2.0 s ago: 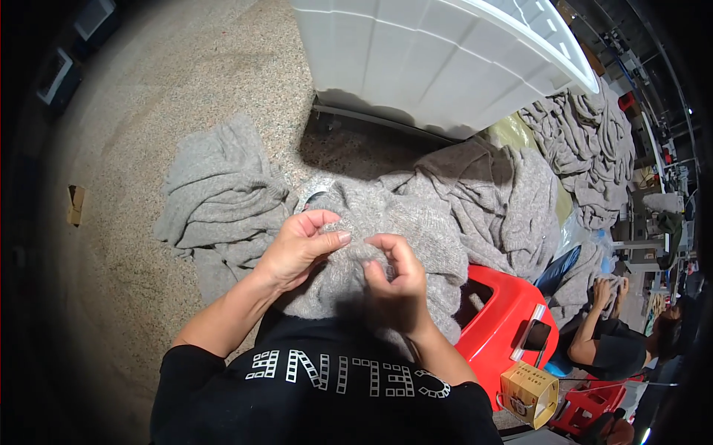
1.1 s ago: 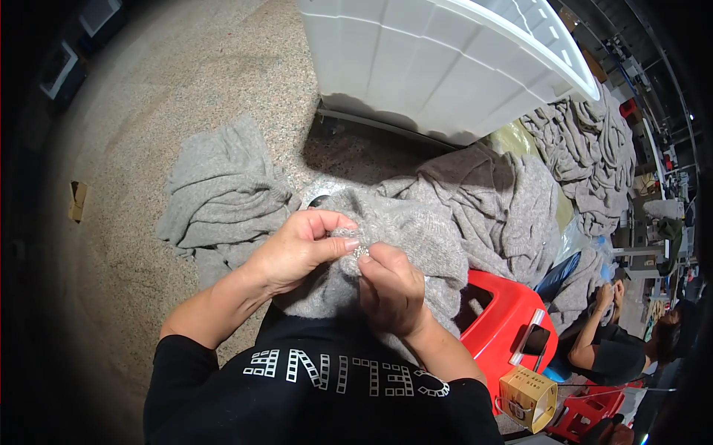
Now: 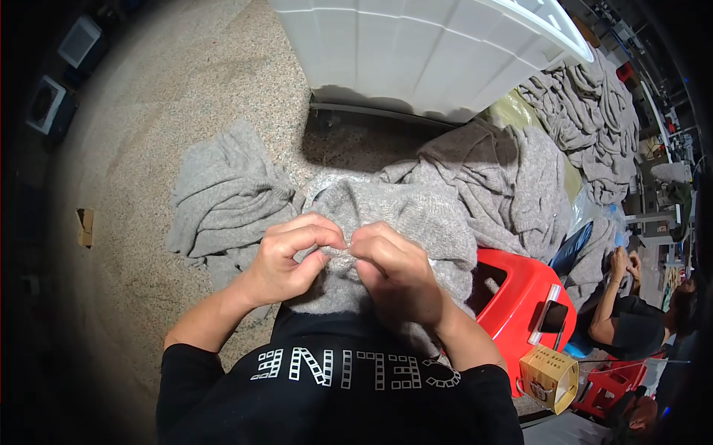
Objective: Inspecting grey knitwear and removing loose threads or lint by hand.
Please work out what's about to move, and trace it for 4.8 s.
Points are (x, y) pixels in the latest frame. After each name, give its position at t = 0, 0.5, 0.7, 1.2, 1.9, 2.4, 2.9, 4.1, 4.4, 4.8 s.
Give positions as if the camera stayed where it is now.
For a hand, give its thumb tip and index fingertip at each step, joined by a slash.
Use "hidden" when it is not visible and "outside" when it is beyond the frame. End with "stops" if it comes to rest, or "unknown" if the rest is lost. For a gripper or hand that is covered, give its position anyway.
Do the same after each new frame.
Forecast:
left hand: (323, 254)/(339, 246) (331, 240)/(346, 233) (340, 242)/(352, 233) (332, 237)/(335, 233) (333, 239)/(353, 228) (339, 242)/(346, 239) (346, 250)/(360, 234) (335, 240)/(346, 234) (334, 240)/(344, 236) (335, 242)/(342, 239)
right hand: (362, 265)/(353, 253) (368, 243)/(366, 235) (377, 235)/(375, 226) (420, 215)/(420, 204) (422, 207)/(421, 199) (433, 203)/(433, 195) (401, 213)/(399, 204) (411, 205)/(411, 196) (409, 208)/(409, 198) (415, 206)/(415, 197)

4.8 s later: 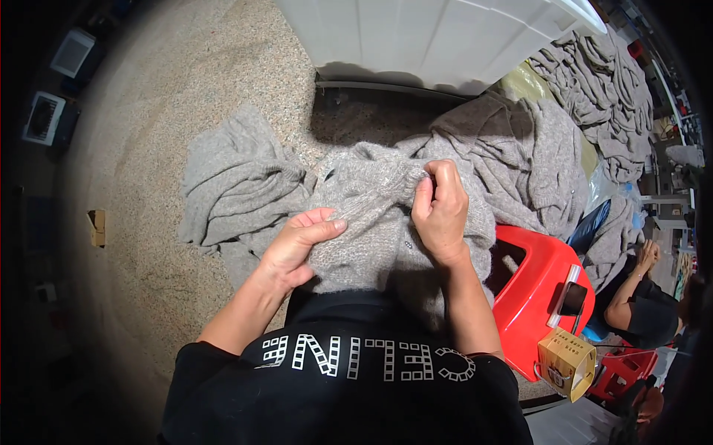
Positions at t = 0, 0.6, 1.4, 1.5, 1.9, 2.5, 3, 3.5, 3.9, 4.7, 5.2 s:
grey knit sweater: (392, 225) (391, 221) (384, 223) (382, 223) (384, 225) (392, 211) (394, 210) (397, 210) (396, 210) (394, 211) (390, 206)
left hand: (345, 222)/(352, 219) (342, 231)/(372, 217) (363, 284)/(381, 275) (348, 255)/(370, 247) (288, 186)/(311, 176) (360, 224)/(370, 212) (356, 239)/(358, 221) (340, 251)/(352, 243) (336, 241)/(354, 236) (335, 235)/(344, 235) (328, 233)/(340, 223)
right hand: (429, 181)/(429, 172) (409, 191)/(407, 181) (392, 195)/(386, 182) (393, 194)/(389, 181) (429, 229)/(429, 225) (381, 245)/(373, 236) (376, 251)/(374, 246) (385, 246)/(371, 233) (377, 249)/(370, 240) (368, 241)/(364, 229) (369, 244)/(361, 232)

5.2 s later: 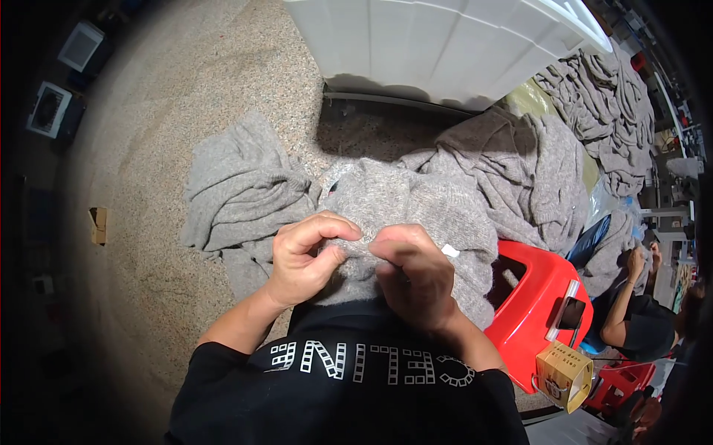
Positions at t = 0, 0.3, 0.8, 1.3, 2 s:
left hand: (339, 249)/(351, 239) (348, 250)/(353, 238) (353, 248)/(357, 238) (360, 249)/(356, 251) (360, 237)/(360, 234)
right hand: (380, 261)/(373, 249) (378, 261)/(373, 250) (384, 263)/(380, 249) (392, 265)/(392, 254) (386, 248)/(380, 231)

